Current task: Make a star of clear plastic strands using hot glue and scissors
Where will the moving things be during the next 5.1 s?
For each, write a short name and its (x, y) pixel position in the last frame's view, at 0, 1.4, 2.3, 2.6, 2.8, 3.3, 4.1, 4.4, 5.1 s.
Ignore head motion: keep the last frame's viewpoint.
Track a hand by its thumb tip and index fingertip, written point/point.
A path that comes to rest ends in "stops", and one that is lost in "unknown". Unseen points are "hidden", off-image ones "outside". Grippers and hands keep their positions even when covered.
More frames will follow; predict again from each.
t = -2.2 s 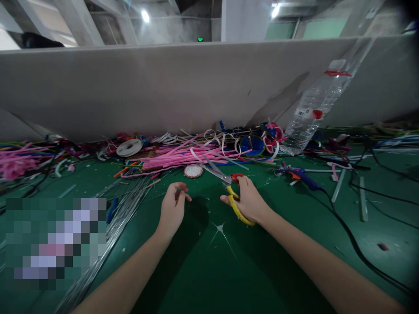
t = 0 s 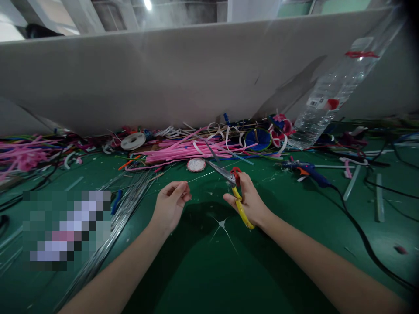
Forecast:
scissors with red and yellow handles: (234, 181) (232, 183) (232, 183) (234, 183) (239, 179) (238, 179) (221, 178) (213, 184) (210, 187)
clear plastic strand: (204, 176) (204, 177) (205, 177) (204, 175) (204, 172) (206, 172) (194, 177) (191, 189) (187, 188)
left hand: (186, 184)/(186, 186) (185, 185)/(185, 187) (186, 185)/(186, 186) (175, 180)/(184, 177) (165, 176)/(181, 173) (167, 177)/(183, 181) (184, 198)/(181, 208) (183, 206)/(177, 220) (181, 207)/(176, 219)
right hand: (226, 195)/(230, 178) (225, 196)/(228, 182) (226, 194)/(229, 182) (228, 191)/(231, 184) (232, 186)/(233, 182) (231, 187)/(233, 183) (220, 188)/(229, 185) (211, 196)/(229, 193) (210, 196)/(224, 190)

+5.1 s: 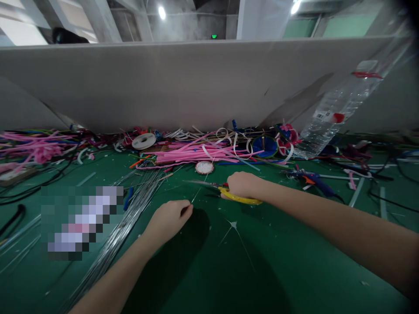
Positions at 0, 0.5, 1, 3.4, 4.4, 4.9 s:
scissors with red and yellow handles: (220, 189) (225, 185) (248, 168) (247, 185) stops
left hand: (192, 207)/(188, 218) (191, 205)/(190, 213) (190, 201)/(186, 209) (147, 197)/(143, 206) unknown
right hand: (220, 198)/(233, 194) (227, 193)/(238, 188) (243, 177)/(249, 183) (248, 195)/(250, 194) stops

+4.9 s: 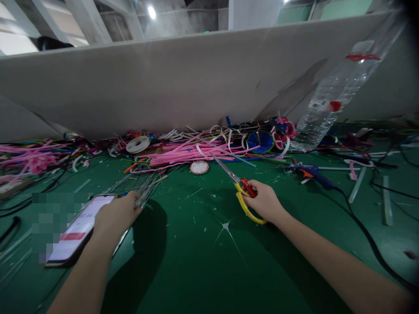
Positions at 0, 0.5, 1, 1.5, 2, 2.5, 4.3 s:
clear plastic strand: hidden hidden (127, 185) (137, 194) (187, 199) (175, 149) (216, 180)
right hand: (240, 195)/(244, 193) (240, 196)/(244, 193) (241, 196)/(244, 193) (240, 195)/(245, 193) (240, 196)/(245, 194) (241, 192)/(245, 183) (239, 203)/(242, 195)

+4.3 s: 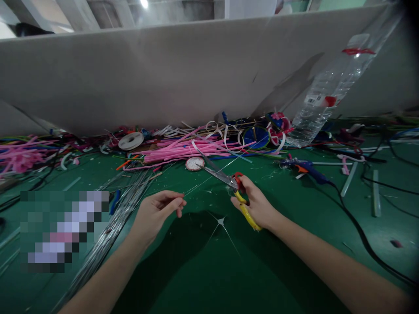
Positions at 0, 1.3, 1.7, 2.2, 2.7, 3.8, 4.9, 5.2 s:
scissors with red and yellow handles: (234, 185) (245, 180) (234, 188) (232, 188) (232, 188) (230, 192) (226, 198) (227, 197)
clear plastic strand: (211, 176) (207, 172) (212, 184) (216, 182) (216, 178) (220, 173) (237, 176) (229, 172)
left hand: (182, 200)/(182, 198) (167, 190)/(181, 188) (182, 204)/(184, 201) (196, 213)/(205, 206) (201, 229)/(216, 213) (190, 210)/(191, 205) (193, 210)/(196, 215) (191, 210)/(196, 208)
right hand: (234, 198)/(237, 190) (239, 190)/(240, 187) (231, 203)/(234, 192) (228, 203)/(232, 189) (228, 204)/(232, 189) (225, 208)/(232, 188) (225, 220)/(226, 191) (224, 219)/(226, 189)

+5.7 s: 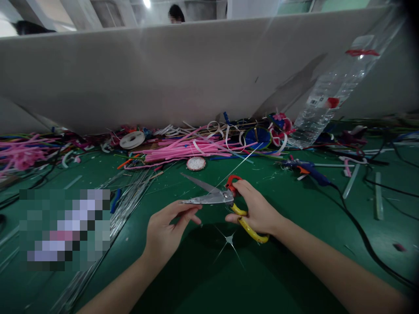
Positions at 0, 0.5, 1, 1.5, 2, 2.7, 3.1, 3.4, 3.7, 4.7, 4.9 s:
scissors with red and yellow handles: (229, 198) (229, 199) (246, 182) (245, 183) (228, 191) (212, 183) (211, 182) (211, 188) (209, 186) (240, 179) (240, 179)
clear plastic strand: (230, 174) (232, 173) (211, 178) (215, 177) (208, 176) (196, 179) (191, 185) (187, 190) (183, 186) (188, 199) (189, 201)
left hand: (194, 210)/(198, 209) (197, 212)/(201, 209) (165, 190)/(179, 186) (169, 196)/(188, 195) (189, 208)/(195, 195) (183, 201)/(187, 198) (182, 199)/(185, 198) (178, 198)/(182, 196) (176, 197)/(179, 196) (181, 200)/(185, 198) (181, 201)/(186, 198)
right hand: (226, 218)/(228, 190) (226, 218)/(229, 192) (238, 192)/(241, 185) (238, 193)/(241, 188) (229, 200)/(235, 196) (211, 192)/(227, 191) (211, 194)/(226, 191) (211, 196)/(227, 195) (211, 200)/(227, 196) (245, 186)/(253, 187) (245, 184)/(252, 181)

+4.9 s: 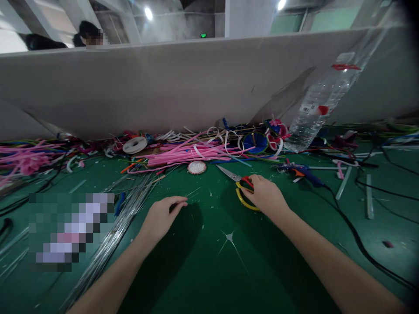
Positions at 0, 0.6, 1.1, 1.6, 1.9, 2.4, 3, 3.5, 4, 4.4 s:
scissors with red and yellow handles: (239, 181) (240, 182) (236, 167) (227, 157) (228, 152) stops
clear plastic strand: (191, 202) (192, 201) (192, 201) (192, 200) (192, 201) (191, 199) (192, 197) (187, 189) stops
star of glued clear strands: (229, 236) (229, 236) (229, 236) (229, 236) (229, 236) (229, 236) (229, 236) (229, 202) (223, 183) (227, 179)
left hand: (183, 202)/(188, 200) (185, 203)/(189, 201) (185, 203)/(189, 201) (184, 204)/(188, 201) (183, 203)/(188, 201) (184, 203)/(189, 200) (185, 203)/(189, 200) (180, 198)/(184, 194) stops
right hand: (244, 186)/(250, 183) (249, 193)/(257, 194) (243, 179)/(253, 178) (230, 166)/(237, 163) (230, 160)/(237, 159) (286, 157)/(282, 166) (243, 237)/(228, 223) (230, 202)/(223, 199) (224, 184)/(219, 182) (228, 178)/(222, 176)

